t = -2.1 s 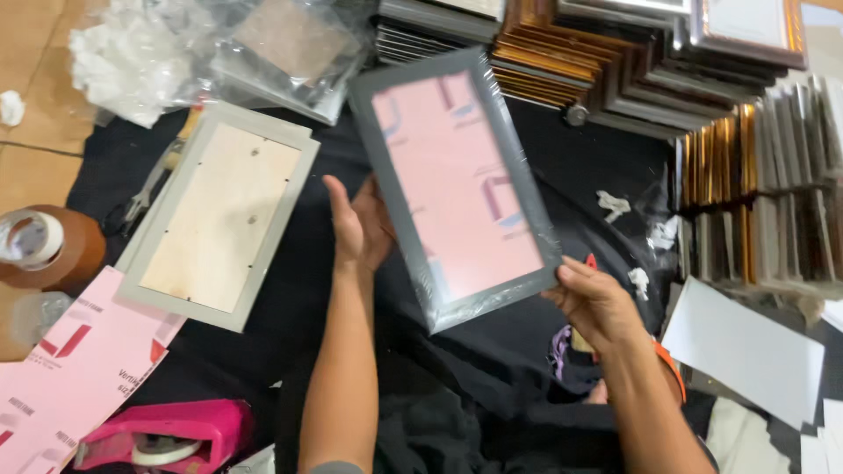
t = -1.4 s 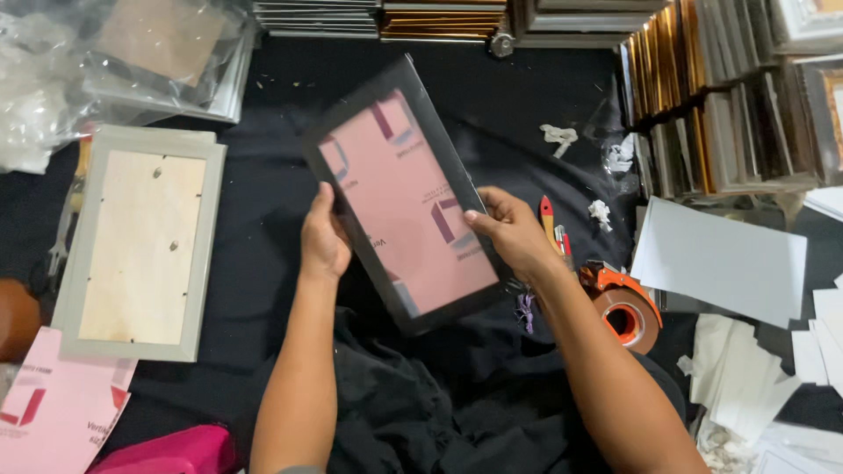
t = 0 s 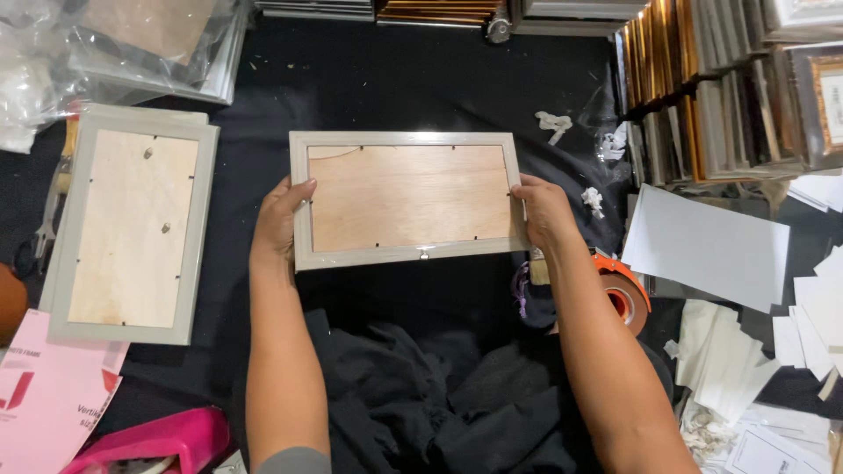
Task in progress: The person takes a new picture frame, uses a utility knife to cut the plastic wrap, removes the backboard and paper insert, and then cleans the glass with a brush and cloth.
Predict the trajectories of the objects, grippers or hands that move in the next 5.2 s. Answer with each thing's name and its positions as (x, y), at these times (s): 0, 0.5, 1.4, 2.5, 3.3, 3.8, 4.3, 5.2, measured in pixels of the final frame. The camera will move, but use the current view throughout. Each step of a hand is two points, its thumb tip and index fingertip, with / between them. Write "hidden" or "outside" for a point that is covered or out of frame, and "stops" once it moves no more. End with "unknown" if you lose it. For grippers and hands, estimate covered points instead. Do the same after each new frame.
plastic-wrapped picture frame with wooden back: (408, 198) (414, 205) (414, 212) (404, 209) (416, 230) (440, 177) (432, 222) (409, 213)
left hand: (319, 182)/(316, 170) (334, 211)/(325, 182) (318, 218)/(313, 190) (290, 168)/(291, 190) (341, 164)/(324, 171) (375, 182)/(373, 190) (371, 199)/(375, 196) (331, 195)/(307, 191)
right hand: (505, 189)/(506, 174) (490, 207)/(499, 188) (495, 210)/(503, 193) (505, 164)/(519, 148) (449, 200)/(457, 201) (496, 183)/(484, 195) (501, 157)/(533, 141) (489, 177)/(498, 187)

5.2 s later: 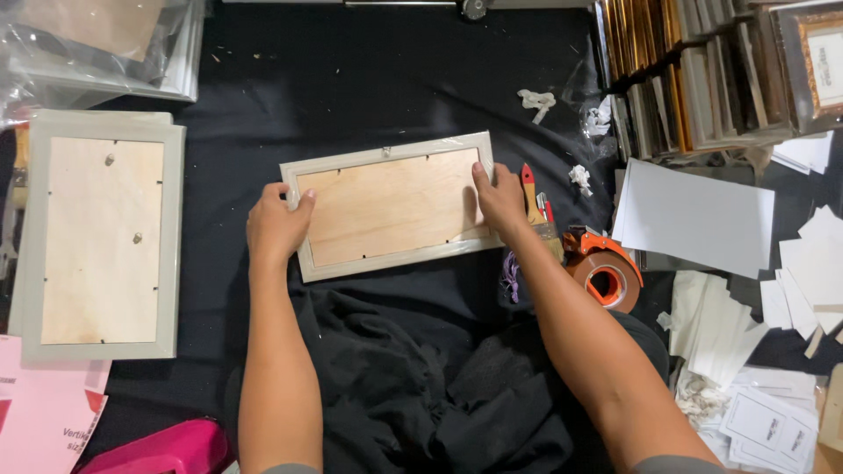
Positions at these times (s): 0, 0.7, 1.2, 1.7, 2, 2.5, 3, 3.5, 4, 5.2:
red utility knife with purple cord: (547, 212) (547, 212) (550, 203) (553, 193) (555, 186) (503, 187) (490, 186) (447, 205) (436, 187) (429, 171)
paintbrush with red-tipped wooden handle: (535, 213) (535, 213) (535, 213) (520, 188) (509, 198) (550, 204) stops
left hand: (309, 192)/(284, 190) (325, 206)/(289, 181) (329, 208)/(285, 186) (331, 215)/(283, 198) (331, 214)/(282, 197) (336, 225)/(278, 189) (357, 216)/(312, 163) (402, 249)/(383, 187) (399, 252)/(381, 193) (353, 198)/(328, 164)
right hand: (473, 163)/(483, 171) (556, 204)/(562, 190) (541, 204)/(558, 204) (573, 136)/(583, 129) (505, 167)/(540, 154) (498, 180)/(504, 180) (475, 188)/(488, 184) (445, 186)/(442, 184) (429, 186)/(436, 170) (428, 176)/(428, 149)

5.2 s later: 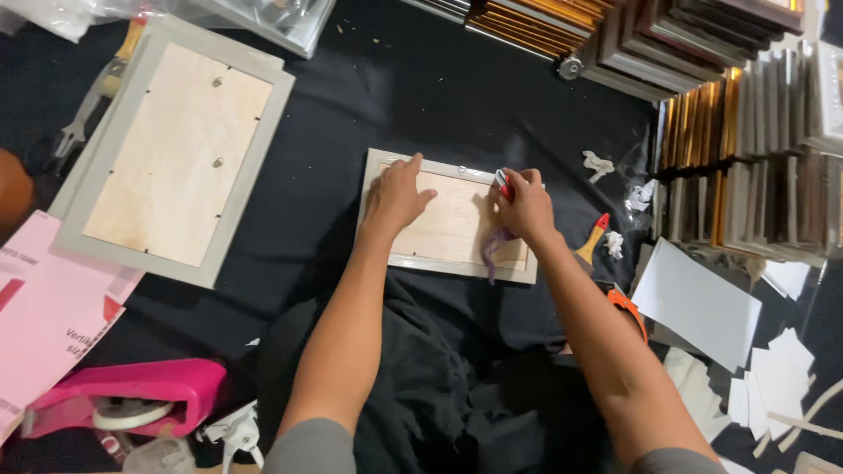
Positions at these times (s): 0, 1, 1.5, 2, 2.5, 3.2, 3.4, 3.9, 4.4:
red utility knife with purple cord: (507, 191) (499, 187) (422, 197) (427, 204) (431, 174) (432, 180) (421, 204) (402, 197) (508, 226)
left hand: (432, 192)/(418, 155) (397, 189)/(371, 149) (400, 193)/(371, 145) (400, 195)/(370, 144) (363, 181)/(334, 152) (386, 208)/(360, 185) (384, 205)/(361, 184) (378, 208)/(360, 182) (387, 195)/(367, 187)
right hand: (498, 195)/(504, 172) (482, 194)/(500, 166) (412, 196)/(425, 186) (421, 189)/(420, 184) (424, 178)/(425, 160) (415, 190)/(425, 155) (405, 205)/(407, 192) (396, 204)/(397, 197) (502, 238)/(506, 226)

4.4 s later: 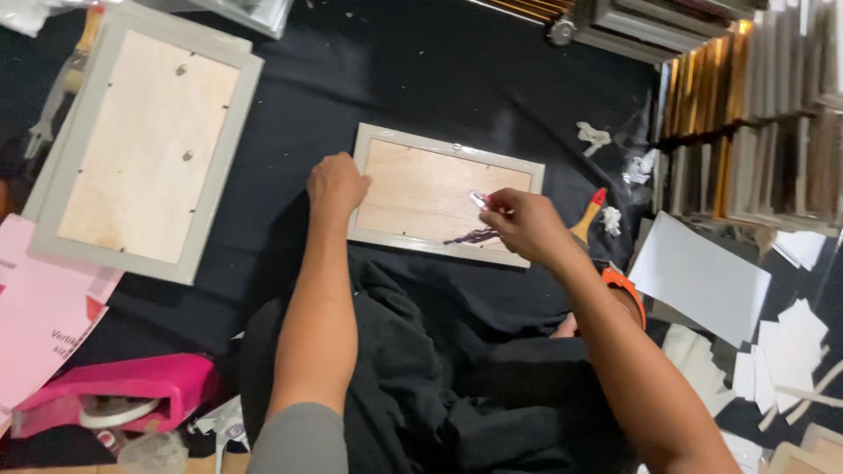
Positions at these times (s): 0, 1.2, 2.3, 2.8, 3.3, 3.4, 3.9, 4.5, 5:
plastic-wrapped picture frame with wooden back: (445, 195) (458, 195) (463, 191) (464, 189) (464, 189) (465, 190) (462, 190) (446, 178) (445, 182)
red utility knife with purple cord: (490, 207) (448, 223) (501, 165) (463, 211) (443, 217) (442, 218) (504, 180) (533, 206) (496, 222)
left hand: (366, 179)/(346, 172) (409, 250)/(415, 216) (410, 248)/(416, 215) (414, 247)/(420, 217) (415, 250)/(421, 212) (416, 248)/(421, 213) (413, 242)/(419, 223) (395, 231)/(397, 213) (467, 255)/(472, 221)
right hand: (483, 219)/(489, 206) (450, 233)/(447, 216) (516, 191)/(510, 166) (474, 213)/(469, 203) (453, 222)/(449, 212) (450, 220)/(448, 215) (509, 187)/(509, 175) (536, 209)/(538, 201) (503, 223)/(504, 213)

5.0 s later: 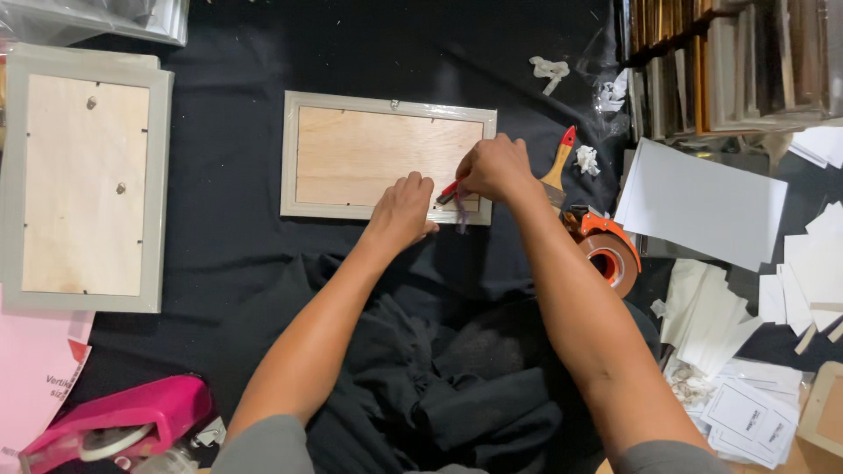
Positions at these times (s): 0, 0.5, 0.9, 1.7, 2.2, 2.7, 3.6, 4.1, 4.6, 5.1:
red utility knife with purple cord: (452, 190) (448, 194) (465, 172) (500, 136) (486, 124) (445, 151) (494, 136) (476, 146) (482, 143) (490, 138)
left hand: (429, 230)/(426, 193) (433, 226)/(429, 201) (431, 224)/(429, 205) (336, 154)/(297, 132) (324, 165)/(268, 137) (392, 174)/(376, 128) (383, 175)/(364, 140) (272, 161)/(256, 162) (284, 141)/(286, 150) (295, 144)/(285, 145)
right hand: (459, 189)/(459, 178) (463, 188)/(454, 184) (471, 172)/(470, 168) (496, 156)/(497, 158) (470, 122)/(484, 135) (440, 115)/(433, 140) (461, 150)/(497, 141) (474, 159)/(489, 160) (473, 156)/(487, 161) (478, 150)/(488, 161)

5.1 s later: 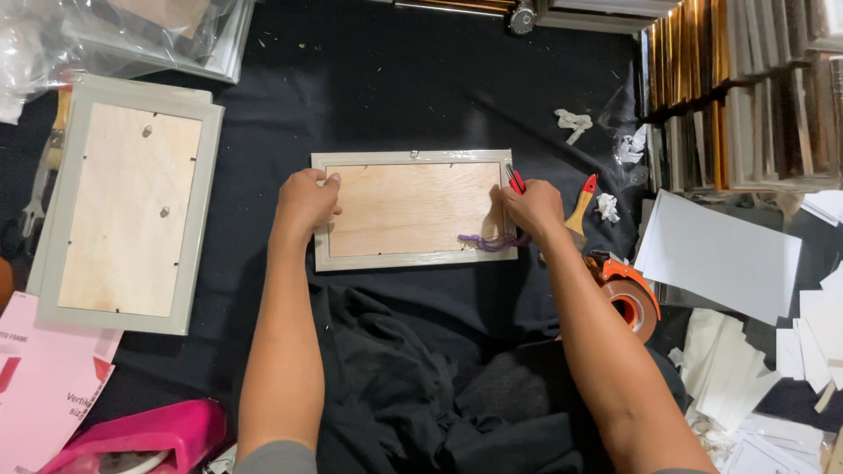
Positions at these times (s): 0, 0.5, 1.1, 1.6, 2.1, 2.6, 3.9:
left hand: (334, 180)/(321, 180) (327, 185)/(324, 191) (328, 181)/(331, 172) (352, 176)/(340, 173) (329, 179)/(321, 186) (324, 170)/(316, 177) (331, 214)/(330, 209)
right hand: (504, 193)/(513, 204) (506, 193)/(510, 206) (509, 193)/(513, 202) (512, 193)/(514, 199) (507, 197)/(516, 202) (517, 212)/(522, 214) (517, 213)/(517, 217)

